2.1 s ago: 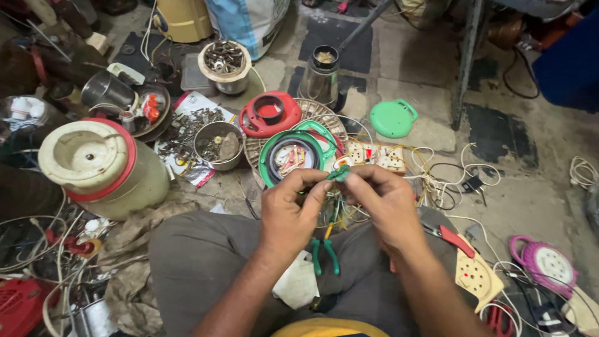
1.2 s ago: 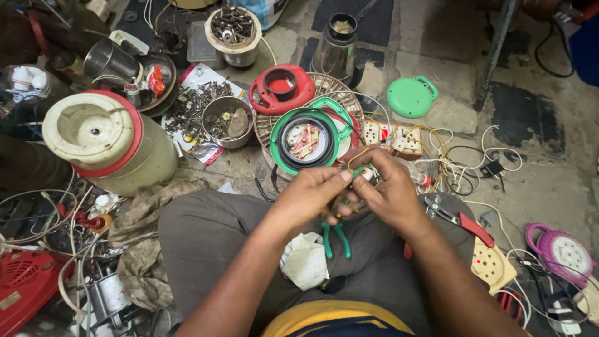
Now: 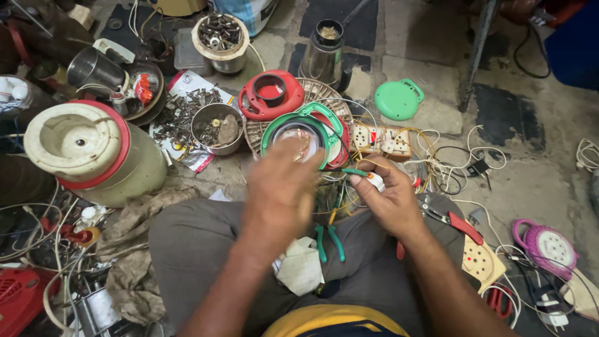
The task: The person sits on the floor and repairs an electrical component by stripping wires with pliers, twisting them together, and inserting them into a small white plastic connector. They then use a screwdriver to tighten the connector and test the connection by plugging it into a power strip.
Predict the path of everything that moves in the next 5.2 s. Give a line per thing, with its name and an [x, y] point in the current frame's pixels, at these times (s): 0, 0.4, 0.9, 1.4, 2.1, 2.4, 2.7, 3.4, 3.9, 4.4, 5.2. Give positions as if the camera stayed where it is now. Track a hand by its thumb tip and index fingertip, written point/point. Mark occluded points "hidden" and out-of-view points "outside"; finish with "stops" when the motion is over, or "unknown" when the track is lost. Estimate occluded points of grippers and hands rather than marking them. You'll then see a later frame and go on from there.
white two-pin plug body: [374, 182] [365, 184] [348, 176] [352, 172] [359, 167] [362, 164] [343, 166] [333, 155] [331, 159] [271, 142] [228, 146]
strip of green tape: [355, 171] [345, 169] [332, 165] hidden hidden hidden hidden [286, 234] stops
black cable with orange-taped end: [363, 175] [355, 177] [340, 171] [338, 165] [334, 156] [333, 156] [326, 153] [317, 158] [313, 165] [268, 179] [231, 190]
left hand: [309, 181]/[315, 156] [343, 174]/[340, 167] [323, 156]/[323, 156] [264, 112]/[277, 120] [314, 162]/[318, 140] [327, 160]/[324, 155] [315, 151]/[313, 147] [305, 150]/[308, 157] [301, 161]/[304, 157] [270, 148]/[269, 139] [217, 150]/[219, 141]
right hand: [355, 180]/[357, 169] [348, 183]/[346, 175] [333, 177]/[334, 164] [317, 163]/[323, 170] [349, 159]/[341, 158] [344, 156]/[345, 150] [328, 166]/[329, 149] [342, 156]/[336, 142] [349, 149]/[344, 148] [362, 168]/[360, 158] [324, 292]/[318, 288]

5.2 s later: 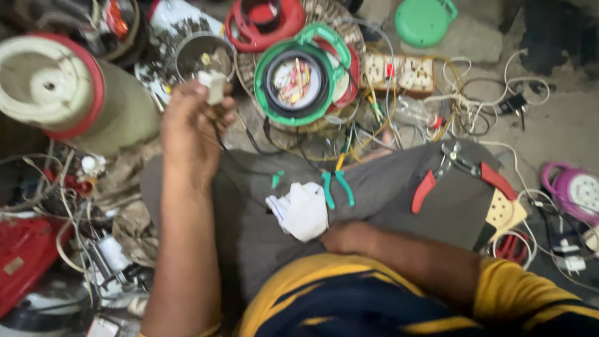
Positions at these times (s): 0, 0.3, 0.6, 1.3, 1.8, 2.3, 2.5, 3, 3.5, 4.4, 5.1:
white two-pin plug body: [212, 87] [203, 83] [198, 122] [217, 116] [211, 119] [213, 120] [216, 121] [231, 124] [240, 125] stops
yellow tester screwdriver: hidden hidden hidden [231, 154] [195, 127] [210, 127] [207, 128] [213, 126] hidden hidden hidden
black cable with orange-taped end: [220, 139] [211, 121] [212, 144] [230, 140] [232, 145] [234, 147] [243, 148] hidden hidden [262, 156] [261, 154]
left hand: [199, 92]/[202, 81] [185, 83]/[200, 80] [185, 128]/[200, 118] [204, 118]/[218, 111] [198, 123]/[211, 115] [200, 122]/[214, 115] [203, 122]/[217, 117] [220, 125]/[231, 121] [228, 121]/[237, 126] [229, 123]/[243, 122] [229, 123]/[241, 121]
right hand: [329, 239]/[324, 235] [326, 244]/[323, 241] [327, 238]/[327, 237] [243, 162]/[238, 145] [203, 134]/[202, 119] [214, 132]/[218, 119] [211, 135]/[209, 120] [215, 130]/[216, 122] [241, 138]/[238, 131] [225, 129]/[230, 122] [216, 131]/[221, 120]

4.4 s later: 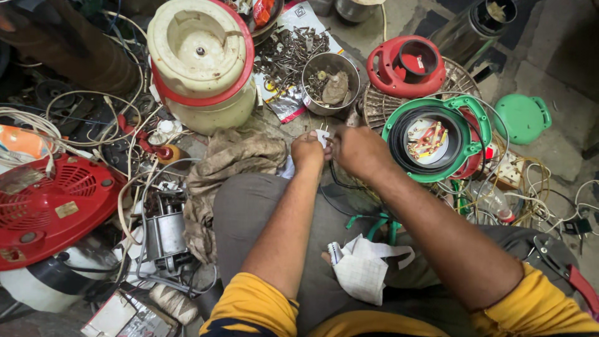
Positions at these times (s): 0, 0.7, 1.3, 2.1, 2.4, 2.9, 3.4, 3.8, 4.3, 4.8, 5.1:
white two-pin plug body: [323, 138] [323, 137] [323, 137] [323, 137] [321, 137] [323, 142] [318, 148] [326, 145] [328, 148] [331, 153] [332, 153]
white square plug cover: hidden hidden hidden hidden hidden hidden hidden [311, 141] [313, 132] [316, 119] [318, 109]
black cable with orange-taped end: [332, 174] [332, 172] [332, 173] hidden hidden hidden hidden [320, 174] [320, 169] [324, 170] [325, 170]
left hand: [313, 131]/[325, 135] [313, 131]/[325, 134] [312, 132]/[324, 133] [313, 131]/[323, 134] [313, 130]/[323, 133] [314, 136]/[319, 136] [309, 149]/[310, 147] [300, 145]/[301, 148] [298, 137]/[296, 147] [313, 87]/[306, 92] [306, 59]/[303, 65]
right hand: [336, 144]/[339, 138] [330, 144]/[337, 134] [334, 143]/[337, 139] [333, 150]/[341, 139] [339, 151]/[342, 135] [324, 152]/[330, 132] [319, 157]/[324, 139] [323, 155]/[332, 138] [326, 157]/[333, 141] [328, 162]/[336, 146] [329, 162]/[337, 146]

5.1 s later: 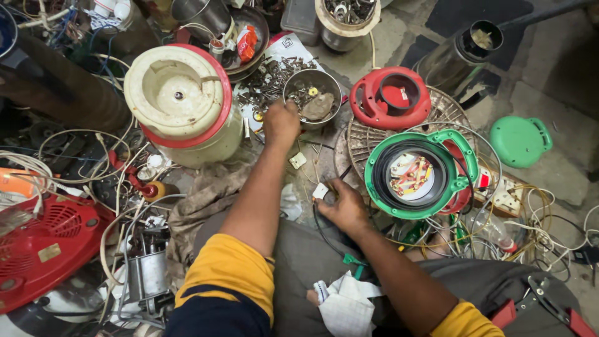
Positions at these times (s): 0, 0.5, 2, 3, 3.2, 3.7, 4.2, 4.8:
black cable with orange-taped end: [314, 209] [312, 203] [302, 201] [304, 198] [305, 196] [307, 197] [302, 202] [302, 197]
left hand: [291, 99]/[289, 104] [286, 182]/[286, 174] [284, 157]/[282, 156] [279, 158]/[276, 155] [275, 158]/[274, 154] [276, 189]/[261, 177] [284, 179]/[280, 173] [295, 173]/[294, 171]
right hand: [317, 201]/[325, 184] [315, 194]/[322, 178] [320, 189]/[320, 184] [322, 188]/[320, 184] [324, 185]/[320, 182] [323, 188]/[324, 186] [320, 196]/[322, 191] [320, 183]/[323, 175]

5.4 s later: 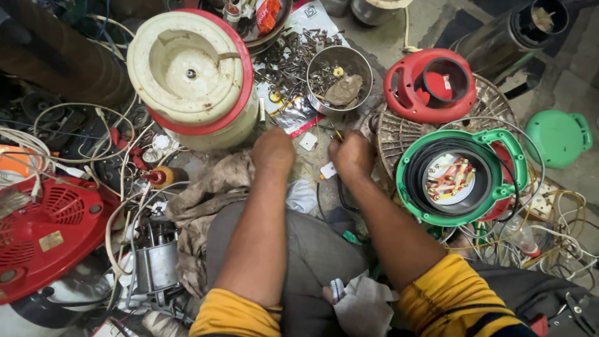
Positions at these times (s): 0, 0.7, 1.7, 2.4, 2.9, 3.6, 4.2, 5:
white two-pin plug body: [328, 170] [328, 170] [332, 150] [331, 150] [325, 149] [321, 155] [318, 155] [314, 165]
yellow tester screwdriver: [338, 136] [357, 182] [349, 180] [344, 164] [349, 160] [341, 166] [331, 167] [350, 168]
black cable with orange-taped end: [319, 184] [319, 184] [324, 179] [325, 174] [331, 161] [325, 168] [322, 168] [339, 166]
left hand: [284, 143]/[284, 142] [305, 164]/[301, 159] [336, 160]/[319, 154] [329, 152]/[324, 161] [327, 143]/[326, 151] [317, 151]/[318, 159] [310, 164]/[309, 166] [307, 172]/[314, 157]
right hand: [334, 140]/[340, 135] [345, 187]/[341, 178] [342, 182]/[344, 179] [330, 165]/[331, 163] [333, 160]/[336, 162] [327, 168]/[329, 170] [322, 168]/[323, 175] [337, 170]/[334, 172]

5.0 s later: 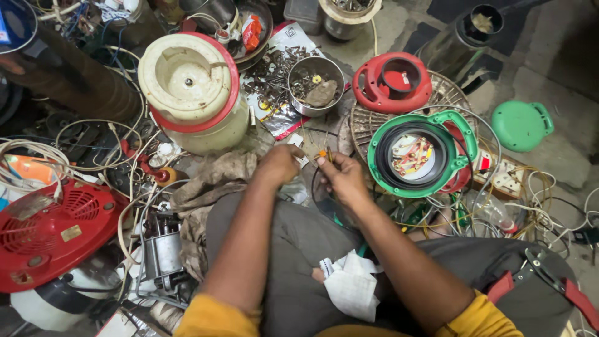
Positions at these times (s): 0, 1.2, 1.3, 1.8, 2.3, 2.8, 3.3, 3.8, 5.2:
yellow tester screwdriver: [330, 157] [314, 166] [317, 166] [318, 165] [330, 170] [329, 168] [329, 163] [329, 169] [342, 163]
black cable with orange-taped end: [322, 157] [302, 163] [303, 160] [304, 161] [307, 160] [308, 161] [308, 161] [309, 161] [322, 162]
left hand: [296, 166]/[301, 154] [296, 145]/[302, 145] [295, 146]/[302, 146] [296, 149]/[303, 150] [297, 149]/[305, 147] [300, 149]/[308, 150] [307, 152]/[311, 155] [307, 154]/[311, 152] [318, 161]/[317, 156]
right hand: [319, 159]/[317, 162] [301, 165]/[303, 154] [304, 163]/[308, 155] [307, 165]/[308, 153] [312, 159]/[315, 164] [311, 160]/[313, 164] [309, 159]/[310, 163] [312, 158]/[312, 162] [328, 153]/[328, 156]

